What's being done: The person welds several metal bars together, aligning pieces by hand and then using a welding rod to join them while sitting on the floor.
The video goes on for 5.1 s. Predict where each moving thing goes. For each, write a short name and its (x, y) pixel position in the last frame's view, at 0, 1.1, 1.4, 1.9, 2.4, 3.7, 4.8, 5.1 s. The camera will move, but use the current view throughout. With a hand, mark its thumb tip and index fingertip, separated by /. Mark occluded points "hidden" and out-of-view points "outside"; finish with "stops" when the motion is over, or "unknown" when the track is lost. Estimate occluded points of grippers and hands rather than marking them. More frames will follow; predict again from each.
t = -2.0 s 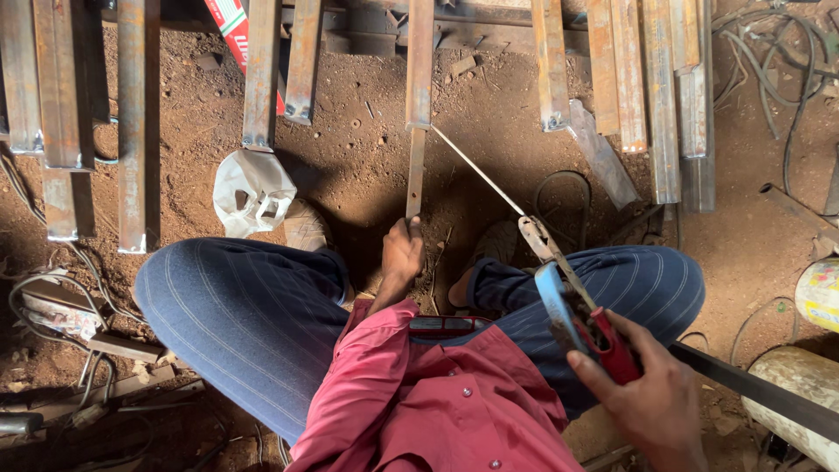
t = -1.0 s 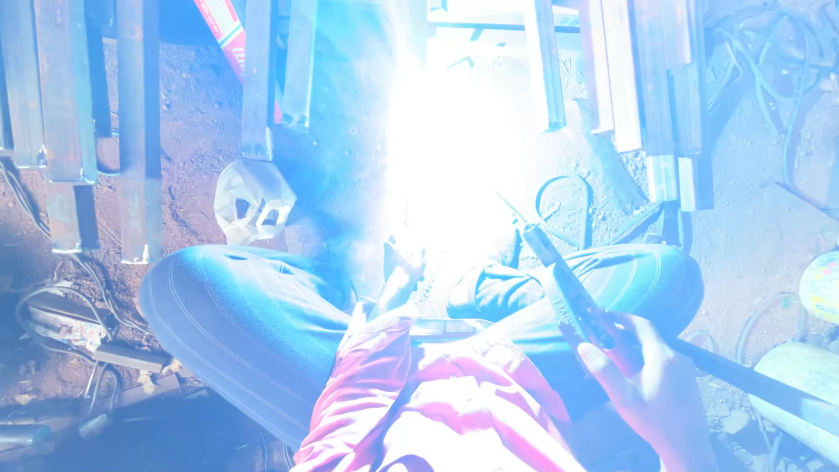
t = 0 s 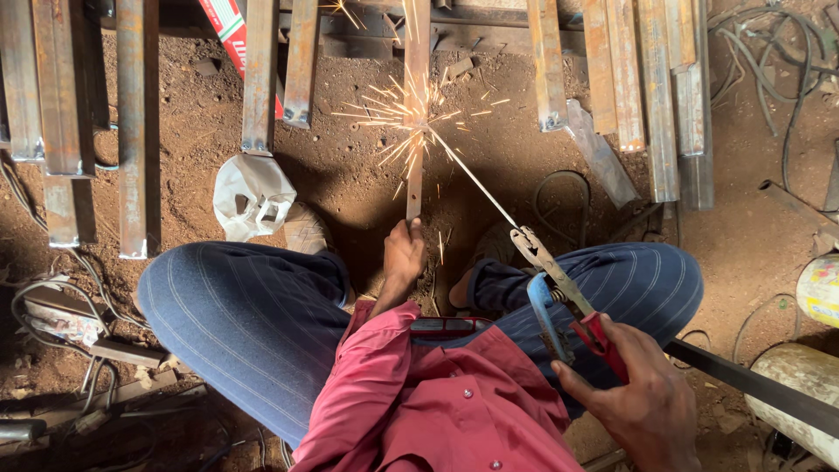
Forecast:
red and blue electrode holder: (572, 302) (578, 298) (577, 294) (581, 299) (578, 301) (585, 289) (701, 225) (661, 146)
left hand: (416, 221)/(413, 236) (415, 221)/(418, 233) (419, 221)/(415, 220) (416, 217)/(418, 231) (419, 218)/(418, 232) (417, 217)/(417, 226) (419, 211)/(417, 216) (405, 211)/(401, 223)
right hand: (557, 372)/(608, 321) (567, 364)/(618, 310) (594, 337)/(617, 318) (566, 363)/(617, 318) (563, 359)/(615, 316) (595, 339)/(639, 300) (712, 280)/(707, 236) (651, 181)/(650, 150)

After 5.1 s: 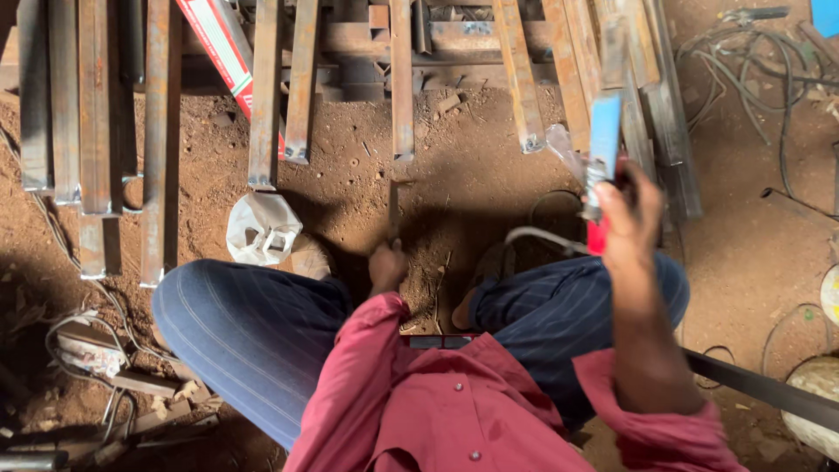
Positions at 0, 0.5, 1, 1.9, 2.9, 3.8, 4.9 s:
red and blue electrode holder: (606, 155) (545, 162) (508, 189) (500, 198) (501, 200) (490, 185) (518, 160)
welding rod: hidden hidden (364, 89) (354, 127) (367, 112) (345, 109) (416, 115)
flat metal strip with holes: (393, 214) (386, 230) (379, 245) stops
left hand: (399, 240)/(396, 251) (401, 190)/(394, 184) (352, 117)/(388, 89) (348, 129)/(352, 125) (373, 128)/(372, 112) (355, 116)/(364, 121) (339, 118)/(350, 82)
right hand: (599, 187)/(599, 160) (533, 212)/(557, 182) (510, 243)/(536, 183) (512, 250)/(526, 190) (516, 250)/(521, 178) (478, 219)/(509, 159) (497, 186)/(533, 164)

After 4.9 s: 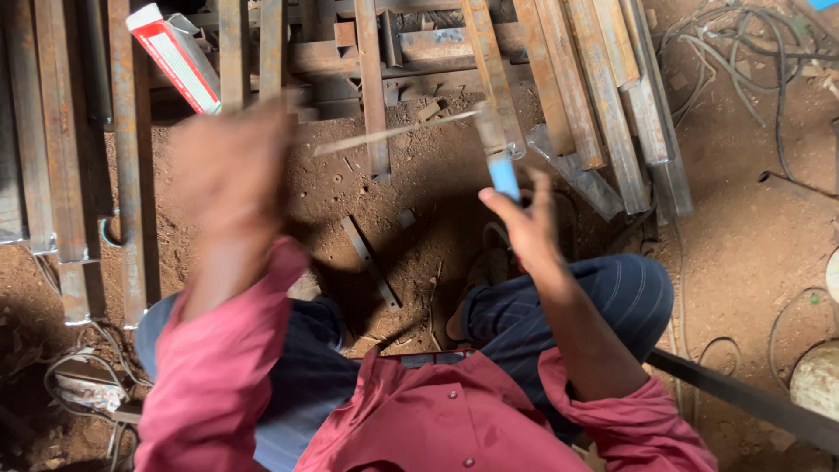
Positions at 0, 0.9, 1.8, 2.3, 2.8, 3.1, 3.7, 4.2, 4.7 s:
red and blue electrode holder: (503, 170) (515, 129) (460, 133) (450, 188) (450, 210) (468, 187) (490, 171) (499, 176) (499, 176)
welding rod: (396, 131) (512, 3) (444, 85) (409, 129) (420, 153) (427, 135) (442, 132) (444, 118) (444, 118)
left hand: (300, 151)/(307, 114) (254, 176)/(246, 181) (236, 183)/(246, 154) (228, 181)/(243, 164) (234, 173)/(256, 157) (236, 163)/(260, 147) (250, 158)/(268, 143) (273, 148)/(287, 138) (292, 157)/(300, 150)
right hand: (483, 198)/(520, 173) (485, 163)/(485, 157) (456, 169)/(462, 167) (462, 222)/(485, 208) (458, 235)/(468, 223) (483, 214)/(490, 197) (513, 195)/(518, 179) (429, 218)/(418, 204) (413, 250)/(418, 240)

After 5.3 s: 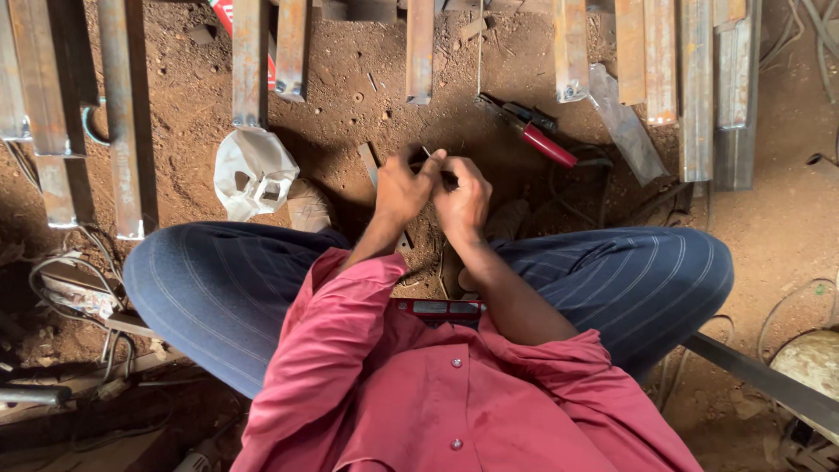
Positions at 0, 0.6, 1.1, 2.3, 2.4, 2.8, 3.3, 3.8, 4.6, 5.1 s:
small square metal plate: (430, 156) (418, 137) (423, 125) (441, 116) (429, 115) (426, 104) stops
left hand: (438, 155)/(419, 147) (419, 143)/(419, 133) (409, 128)/(407, 121) (418, 128)/(413, 121) (421, 127)/(415, 122) (413, 113)/(405, 106) (415, 109)/(412, 106) stops
right hand: (433, 166)/(442, 163) (435, 151)/(439, 133) (429, 133)/(436, 125) (452, 123)/(459, 114) (442, 124)/(447, 115) (437, 113)/(445, 106) stops

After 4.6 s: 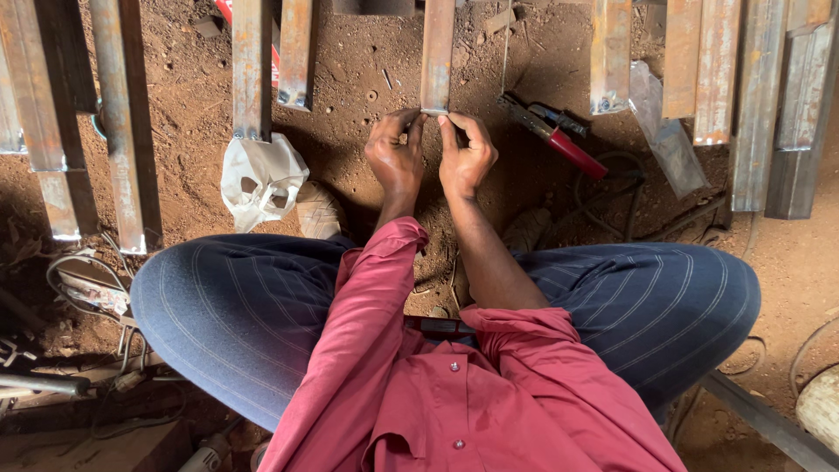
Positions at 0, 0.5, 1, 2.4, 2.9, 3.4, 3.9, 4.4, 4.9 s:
flat metal strip with holes: hidden hidden (399, 199) (408, 179) (410, 177) (412, 170) stops
left hand: (418, 113)/(416, 112) (421, 116)/(416, 114) (407, 195)/(392, 201) (398, 221)/(393, 220) (402, 213)/(398, 212) stops
right hand: (444, 118)/(452, 115) (443, 118)/(453, 116) (449, 115)/(456, 113) (439, 113)/(448, 113) (439, 117)/(449, 112) (437, 108)/(429, 114) stops

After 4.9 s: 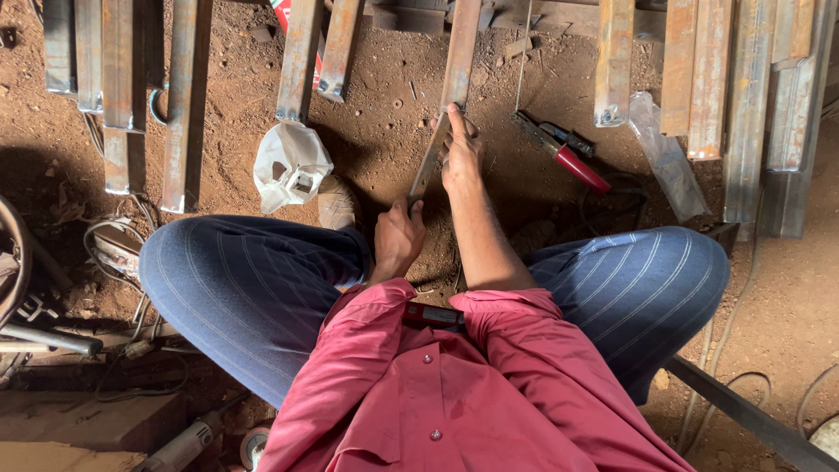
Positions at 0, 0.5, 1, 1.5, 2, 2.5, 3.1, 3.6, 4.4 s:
red and blue electrode holder: (561, 149) (561, 149) (561, 149) (554, 143) (527, 171) (621, 95) (582, 72) (585, 66) (600, 70)
welding rod: (524, 56) (524, 56) (524, 56) (526, 34) (512, 42) (521, 14) outside outside outside
right hand: (453, 110)/(447, 115) (451, 112)/(447, 115) (508, 147)/(529, 148) (573, 173)/(581, 159) (547, 212)/(562, 192) (590, 155)/(610, 143) (559, 129)/(576, 112) (559, 123)/(577, 108) (569, 123)/(577, 119)

